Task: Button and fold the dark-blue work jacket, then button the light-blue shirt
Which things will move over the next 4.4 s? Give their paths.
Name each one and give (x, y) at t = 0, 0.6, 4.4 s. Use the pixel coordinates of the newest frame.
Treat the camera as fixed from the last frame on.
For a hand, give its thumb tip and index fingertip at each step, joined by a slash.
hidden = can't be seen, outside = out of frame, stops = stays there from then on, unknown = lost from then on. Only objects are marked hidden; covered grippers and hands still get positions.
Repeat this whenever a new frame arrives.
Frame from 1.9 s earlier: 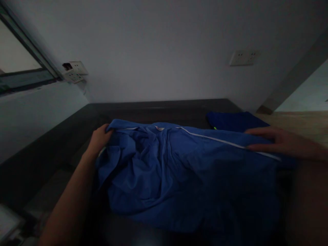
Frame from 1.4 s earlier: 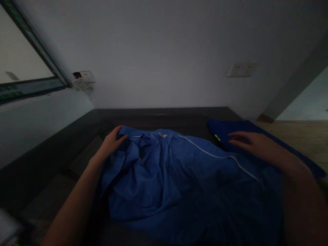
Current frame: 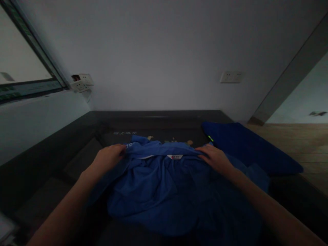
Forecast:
light-blue short-sleeved work shirt: (174, 186) (175, 190) (166, 160)
left hand: (121, 155)/(123, 154) (138, 164)/(139, 158) unknown
right hand: (200, 155)/(196, 150) (205, 163)/(199, 157) (249, 26)/(244, 37)

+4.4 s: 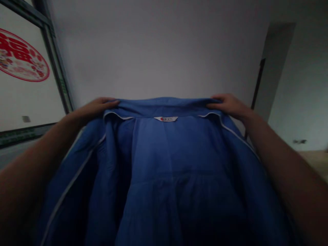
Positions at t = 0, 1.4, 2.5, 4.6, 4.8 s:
light-blue short-sleeved work shirt: (167, 198) (165, 202) (167, 207) (167, 219) (165, 219)
right hand: (206, 107)/(207, 109) (173, 163)/(173, 159) outside unknown

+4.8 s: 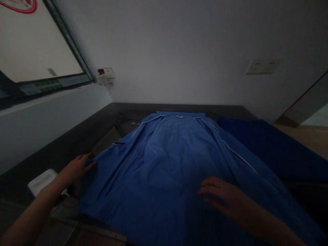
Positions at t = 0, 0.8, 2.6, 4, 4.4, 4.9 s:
light-blue short-sleeved work shirt: (177, 163) hidden (179, 169) (177, 163) (178, 157) (177, 159)
right hand: (206, 199)/(198, 197) (138, 193)/(136, 173) (174, 164)/(167, 156) (171, 190)/(166, 189) (175, 179)/(168, 170) (166, 133)/(163, 127)

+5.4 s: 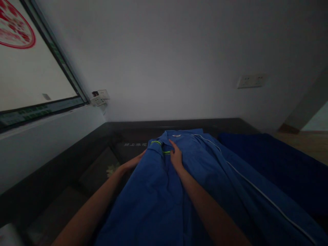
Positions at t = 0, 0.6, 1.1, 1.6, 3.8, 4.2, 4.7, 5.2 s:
light-blue short-sleeved work shirt: (178, 183) (179, 187) (178, 184) (176, 182) (180, 186) (180, 187) (182, 190) (181, 201)
left hand: (151, 159)/(152, 149) (122, 137)/(125, 138) (159, 141)/(166, 137) (168, 140)/(171, 139) (132, 147)/(133, 143) (132, 149)/(132, 145) (104, 188)/(104, 189) outside
right hand: (173, 151)/(169, 140) (174, 151)/(171, 143) (171, 153)/(167, 150) (171, 153)/(167, 148) (171, 153)/(166, 151) (170, 154)/(166, 151) (171, 154)/(166, 150) (149, 180)/(143, 182)

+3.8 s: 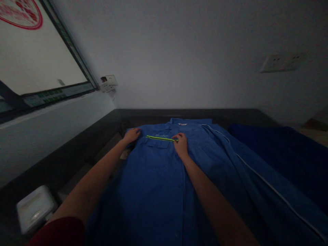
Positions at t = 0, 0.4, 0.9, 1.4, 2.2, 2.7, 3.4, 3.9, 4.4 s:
light-blue short-sleeved work shirt: (183, 172) (184, 173) (185, 176) (184, 185) (181, 196) (181, 190) (184, 191) (183, 173) (181, 174)
left hand: (139, 133)/(140, 129) (139, 134)/(139, 131) (115, 166)/(115, 167) outside/(94, 224) outside/(93, 234) outside/(85, 233) (170, 174)/(179, 168) (180, 136)/(177, 130) (179, 133)/(176, 128)
right hand: (176, 141)/(172, 138) (176, 141)/(172, 139) (176, 142)/(172, 138) (154, 163)/(148, 164) outside outside outside outside outside

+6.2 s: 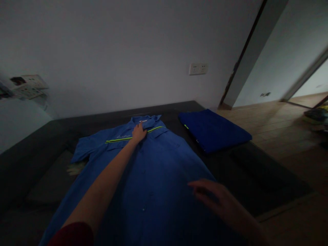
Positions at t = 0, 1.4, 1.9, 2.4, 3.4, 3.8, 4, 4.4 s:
light-blue short-sleeved work shirt: hidden (146, 179) (144, 180) (143, 176) (145, 158) (144, 160) (144, 159) (144, 156)
right hand: (198, 193)/(189, 185) (235, 225)/(226, 200) (245, 231)/(232, 211) (253, 228)/(237, 207) (161, 134)/(160, 136) (160, 132)/(158, 128) (165, 131)/(161, 128) (178, 112)/(172, 109)

